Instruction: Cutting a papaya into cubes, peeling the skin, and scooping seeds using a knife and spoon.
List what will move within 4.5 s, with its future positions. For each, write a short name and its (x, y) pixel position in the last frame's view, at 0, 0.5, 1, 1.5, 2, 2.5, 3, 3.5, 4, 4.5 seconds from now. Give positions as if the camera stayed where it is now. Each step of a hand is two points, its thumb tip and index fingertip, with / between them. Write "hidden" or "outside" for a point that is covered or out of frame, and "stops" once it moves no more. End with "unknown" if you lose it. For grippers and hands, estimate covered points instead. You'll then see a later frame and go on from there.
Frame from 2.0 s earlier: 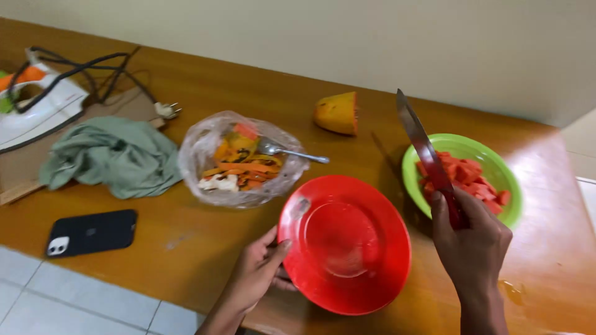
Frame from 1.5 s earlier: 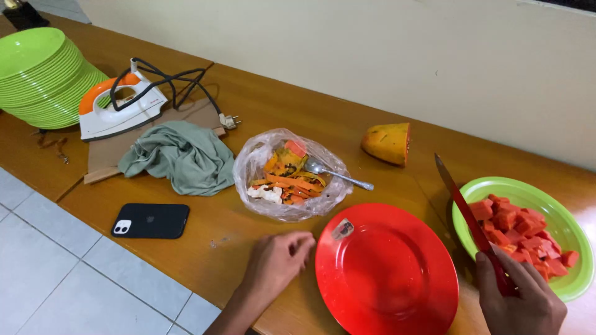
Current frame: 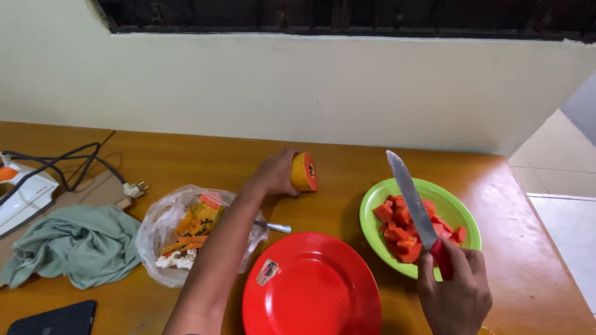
knife with red handle: (420, 214) (397, 215) (389, 215) (389, 217) (363, 225) (357, 239) (346, 237) (356, 235) (344, 237) (351, 235)
papaya half: (302, 172) (276, 223) (250, 242) (232, 231) (259, 236) (297, 275) (298, 281) (300, 277) (301, 284) (306, 280)
left hand: (299, 198)/(299, 153) (272, 227)/(280, 206) (262, 266)/(234, 219) (214, 236)/(235, 214) (265, 265)/(249, 218) (296, 321)/(278, 236) (291, 314)/(285, 262) (296, 305)/(292, 273) (303, 319)/(304, 258) (304, 303)/(312, 262)
right hand: (430, 254)/(443, 238) (396, 256)/(397, 263) (391, 255)/(389, 259) (392, 257)/(388, 266) (359, 268)/(354, 286) (336, 295)/(352, 302) (325, 285)/(338, 298) (325, 292)/(351, 295) (322, 308)/(333, 284) (319, 292)/(352, 291)

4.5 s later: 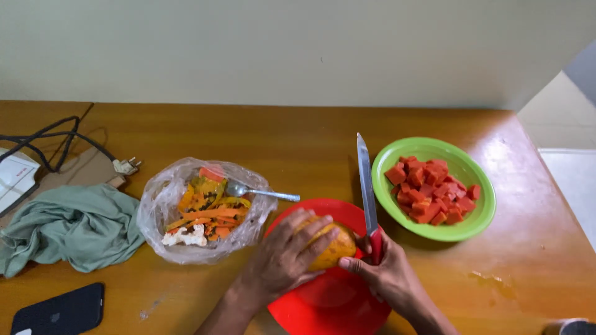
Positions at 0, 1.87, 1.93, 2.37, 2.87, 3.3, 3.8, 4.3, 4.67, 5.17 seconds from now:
knife with red handle: (369, 197) hidden hidden (365, 281) (362, 298) (462, 306) (460, 279) (450, 281) (453, 292) (461, 299)
papaya half: (326, 245) (335, 255) (336, 256) (334, 255) (334, 255) (317, 262) (317, 262) (317, 262) (317, 262) (328, 256)
small papaya end piece: hidden (375, 252) (375, 252) (375, 252) (375, 252) (375, 252) (272, 209) (206, 182) (185, 201) (185, 201)
left hand: (326, 268)/(334, 227) (334, 277)/(349, 246) (332, 276)/(349, 247) (332, 275)/(348, 246) (334, 275)/(346, 245) (357, 278)/(365, 235) (368, 252)/(376, 231) (217, 195)/(206, 162) (301, 250)/(288, 196) (345, 272)/(324, 208)

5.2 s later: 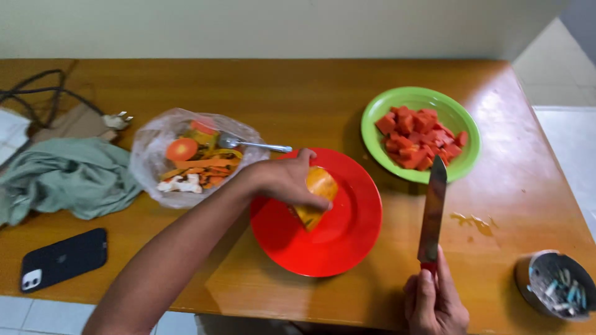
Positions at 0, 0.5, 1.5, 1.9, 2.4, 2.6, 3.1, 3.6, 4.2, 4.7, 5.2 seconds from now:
knife with red handle: (432, 221) (428, 193) (421, 143) (458, 121) (420, 125) (420, 125) (420, 125) (420, 125) (420, 125) (420, 125) (456, 126)
papaya half: (314, 195) (290, 155) (210, 144) (207, 144) (118, 145) (102, 148) (129, 146) (133, 144) (146, 141) (184, 146) (306, 175)
left hand: (329, 207)/(311, 155) (273, 134)/(290, 131) (175, 140)/(212, 119) (171, 143)/(213, 117) (75, 156)/(124, 135) (58, 161)/(113, 138) (86, 151)/(130, 130) (91, 152)/(140, 134) (100, 140)/(153, 128) (188, 158)/(178, 131) (303, 179)/(299, 156)

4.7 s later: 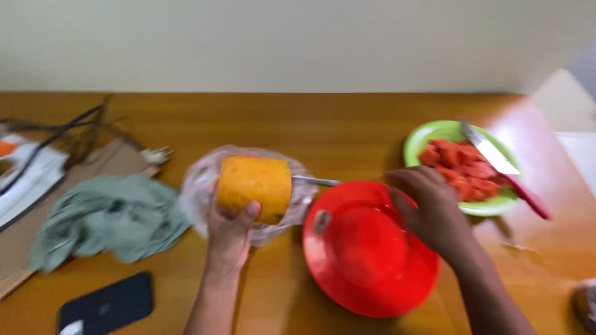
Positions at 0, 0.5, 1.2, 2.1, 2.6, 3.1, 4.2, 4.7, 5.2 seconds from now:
knife with red handle: (501, 165) (505, 162) (428, 268) (404, 273) (401, 274) (395, 275) (400, 263) stops
papaya half: (254, 188) (376, 215) (374, 231) stops
left hand: (261, 200)/(241, 171) (382, 221)/(363, 195) (380, 257)/(373, 211) (382, 257)/(385, 226) (383, 256)/(387, 230) (386, 257)/(390, 233) (385, 257)/(390, 232) (384, 255)/(390, 228) (387, 256)/(390, 227)
right hand: (394, 192)/(388, 175) (522, 201)/(526, 184) (439, 315)/(450, 324) (423, 333)/(416, 306) (415, 326)/(413, 332) (411, 329)/outside (412, 307)/(425, 324) (411, 306)/(418, 325) (415, 302)/(426, 330)

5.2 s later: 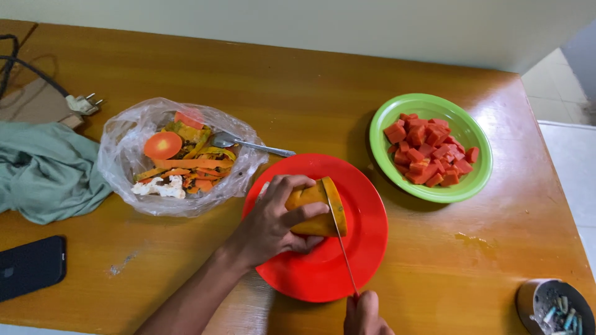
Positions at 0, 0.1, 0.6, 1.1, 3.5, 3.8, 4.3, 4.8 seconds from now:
knife with red handle: (342, 248) (340, 243) (339, 247) (338, 246) (399, 251) (354, 206) (232, 163) (215, 155)
papaya half: (313, 207) (312, 206) (311, 206) (312, 206) (299, 212) stops
round papaya slice: (335, 206) (335, 206) (335, 206) (336, 204) (334, 188) (196, 136) (116, 120) (137, 122)
left hand: (323, 237)/(326, 206) (320, 235)/(324, 206) (317, 233)/(322, 204) (322, 230)/(343, 210) (347, 213)/(323, 150) (225, 174)/(170, 106) (162, 144)/(86, 114) (166, 148)/(130, 118)
right hand: (353, 283)/(360, 310) (349, 281)/(361, 305) (340, 290)/(360, 301) (340, 280)/(351, 286) (420, 309)/(418, 317) (384, 244)/(384, 229) (274, 192)/(266, 157) (273, 173)/(227, 145)

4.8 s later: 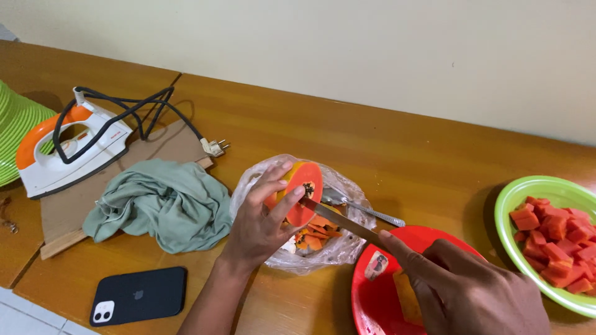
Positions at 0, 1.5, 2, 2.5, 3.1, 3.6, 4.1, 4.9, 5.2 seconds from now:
knife with red handle: (363, 233) (361, 208) (360, 203) (360, 206) (351, 218) (357, 222) (365, 244) (364, 206) (358, 208)
round papaya slice: (302, 193) (296, 194) (296, 196) (296, 194) (296, 193) (289, 188) stops
left hand: (309, 213)/(300, 191) (305, 219)/(291, 180) (307, 223)/(290, 182) (303, 215)/(296, 185) (300, 213)/(294, 185) (304, 204)/(270, 196) (288, 215)/(275, 211) (301, 203)/(279, 198) (300, 206)/(281, 196)
right hand: (425, 265)/(382, 228) (437, 235)/(380, 205) (440, 235)/(376, 202) (413, 219)/(367, 202) (426, 252)/(368, 212) (408, 240)/(370, 217) (403, 250)/(360, 237) (413, 228)/(363, 203) (415, 235)/(357, 213)

